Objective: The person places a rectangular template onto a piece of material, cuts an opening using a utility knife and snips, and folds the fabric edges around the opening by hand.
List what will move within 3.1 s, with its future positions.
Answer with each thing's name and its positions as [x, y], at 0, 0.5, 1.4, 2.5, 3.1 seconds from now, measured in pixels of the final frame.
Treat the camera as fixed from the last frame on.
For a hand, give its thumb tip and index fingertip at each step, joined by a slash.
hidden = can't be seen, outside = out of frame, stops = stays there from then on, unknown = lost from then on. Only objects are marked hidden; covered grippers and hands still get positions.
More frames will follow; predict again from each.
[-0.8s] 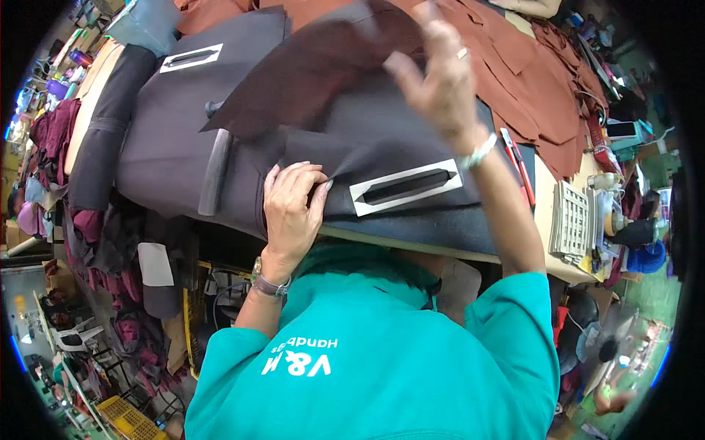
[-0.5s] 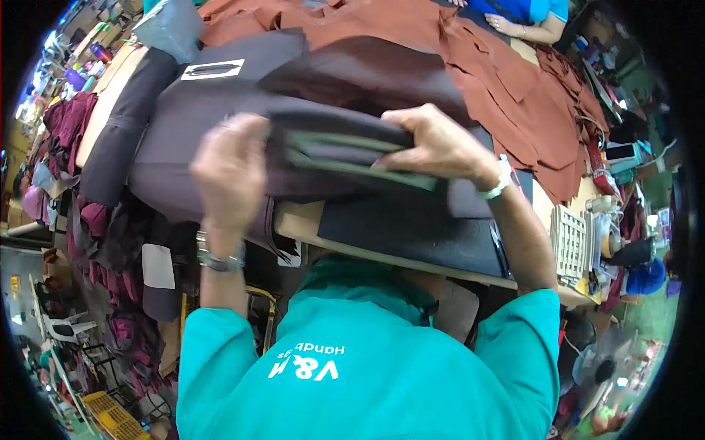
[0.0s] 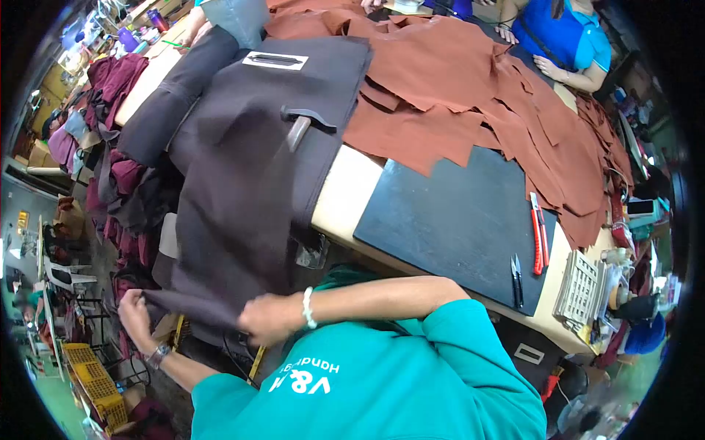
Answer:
dark fabric panel with white-framed slot: [233, 225] [190, 147] [257, 101] [274, 119] [286, 101]
hammer with wooden handle: [297, 132] hidden hidden hidden [312, 124]
left hand: [136, 294]/[136, 288] [143, 87]/[150, 82] [261, 61]/[249, 54] [311, 62]/[285, 51] [312, 61]/[284, 54]
right hand: [258, 340]/[259, 328] [285, 122]/[294, 94] [344, 70]/[364, 54] [335, 130]/[339, 125] [355, 116]/[348, 113]

